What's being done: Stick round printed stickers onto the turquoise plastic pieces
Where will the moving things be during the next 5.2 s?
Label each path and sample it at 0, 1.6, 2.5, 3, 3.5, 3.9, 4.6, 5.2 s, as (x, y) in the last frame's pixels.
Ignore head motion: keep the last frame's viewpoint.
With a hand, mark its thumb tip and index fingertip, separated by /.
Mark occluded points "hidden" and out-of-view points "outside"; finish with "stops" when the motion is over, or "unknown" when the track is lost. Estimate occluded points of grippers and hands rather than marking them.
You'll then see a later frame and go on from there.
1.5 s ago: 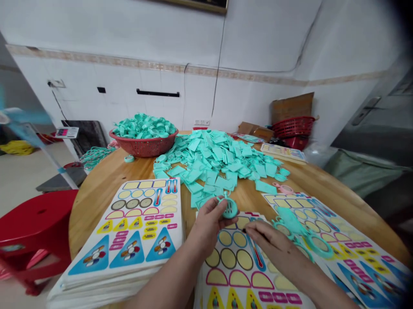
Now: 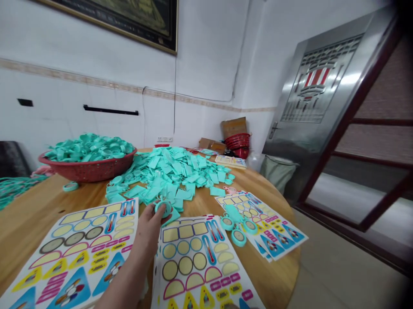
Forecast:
round turquoise toy stopwatch: (163, 209) (168, 214) (171, 216) stops
turquoise stopwatch with dial sticker: (227, 223) (227, 223) (227, 223) (227, 223) (227, 223) (207, 211) (197, 206) (198, 208)
turquoise stopwatch with dial sticker: (239, 237) (239, 237) (239, 237) (239, 237) (234, 226) (217, 212) (207, 206) (209, 207)
turquoise stopwatch with dial sticker: (250, 226) (250, 226) (250, 226) (238, 223) (230, 216) (216, 202) (213, 200) (210, 199)
flat turquoise rectangular piece: (234, 213) (234, 213) (227, 208) (195, 196) stops
partly used sticker sheets: (261, 222) (268, 222) (249, 217) stops
left hand: (167, 203)/(165, 202) (175, 208)/(169, 205) (175, 208)/(172, 208) (176, 209)/(174, 208) (177, 211)/(176, 210) (177, 211)/(175, 210) (175, 209)/(173, 209) (176, 208)/(176, 212)

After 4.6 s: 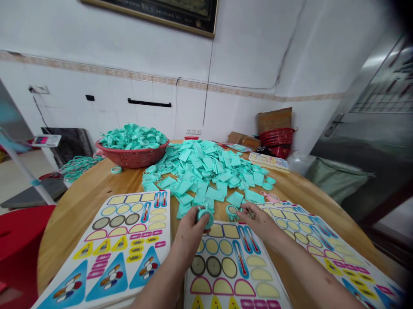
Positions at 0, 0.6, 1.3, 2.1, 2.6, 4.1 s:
round turquoise toy stopwatch: (205, 219) (207, 222) (213, 235) (214, 233) (215, 234) (233, 233)
round clock-face sticker: (228, 267) (228, 267) hidden hidden (228, 254) (244, 235)
left hand: (210, 213)/(207, 210) (214, 214)/(211, 216) (219, 223)/(209, 231) (219, 224)/(212, 231) (221, 223)/(214, 230) (235, 238)/(235, 222)
right hand: (238, 211)/(239, 211) (245, 261)/(235, 263) (224, 254)/(224, 261) (222, 258)/(223, 261) (232, 249)/(240, 255) (249, 230)/(256, 239)

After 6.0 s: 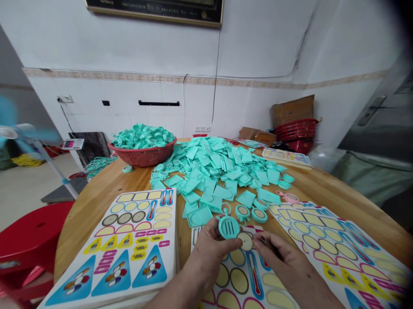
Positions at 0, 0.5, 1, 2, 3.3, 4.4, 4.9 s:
round turquoise toy stopwatch: (228, 227) (230, 230) (234, 231) (232, 228) (232, 228) (235, 232) (246, 245)
round clock-face sticker: (245, 241) (246, 245) (250, 243) (248, 239) (248, 239) (256, 238) (246, 245)
small dark tweezers: (272, 249) (273, 250) (274, 247) (276, 247) (277, 245) (283, 245) (273, 251)
left hand: (245, 241)/(234, 223) (247, 245)/(236, 225) (232, 225)/(234, 223) (225, 218)/(229, 217) (225, 217)/(232, 217) (230, 222)/(237, 224) (238, 231)/(245, 232)
right hand: (252, 239)/(251, 244) (252, 242)/(254, 247) (257, 238)/(256, 246) (254, 237)/(255, 244) (259, 237)/(253, 238) (264, 240)/(259, 237) (253, 244)/(257, 254)

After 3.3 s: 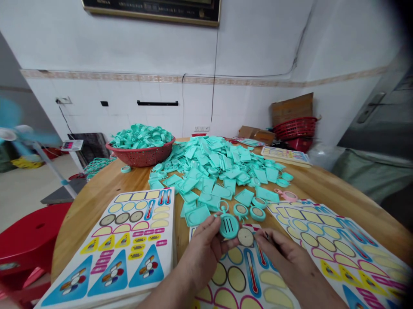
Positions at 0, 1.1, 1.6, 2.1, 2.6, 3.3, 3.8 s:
round turquoise toy stopwatch: (228, 227) (232, 230) (243, 243) (244, 243) (244, 244) (244, 243) (245, 250)
round clock-face sticker: (245, 237) (253, 236) (243, 244) (244, 243) (244, 244) (244, 243) (245, 252)
small dark tweezers: (274, 243) (280, 242) (270, 249) (270, 249) (269, 251) (261, 250) (267, 251)
left hand: (222, 216)/(228, 216) (226, 221)/(234, 222) (234, 229)/(242, 230) (238, 232)/(247, 231) (241, 231)/(248, 232) (242, 232)/(248, 231) (246, 241)/(244, 222)
right hand: (256, 235)/(250, 236) (260, 238)/(256, 235) (250, 242)/(254, 252) (249, 240)/(251, 247) (250, 242)/(252, 251) (253, 247)/(250, 239) (246, 243)/(242, 244)

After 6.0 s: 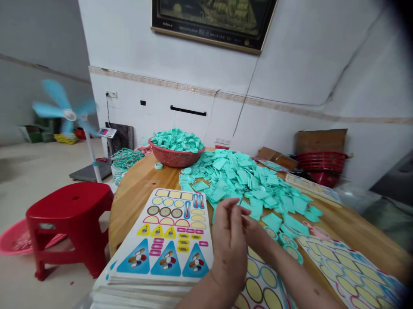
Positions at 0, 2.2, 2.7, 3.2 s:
right hand: (230, 225)/(227, 229) (204, 226)/(214, 230) (225, 222)/(230, 230) unknown

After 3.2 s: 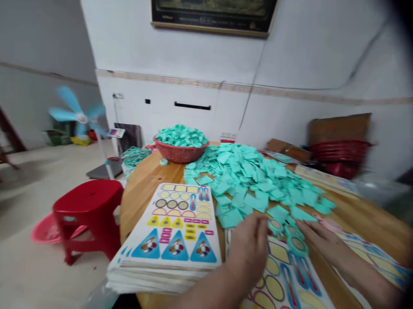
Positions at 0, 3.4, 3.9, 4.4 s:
left hand: (265, 222)/(273, 224) (240, 201)/(237, 205) (242, 204)/(236, 205) (249, 209)/(242, 208)

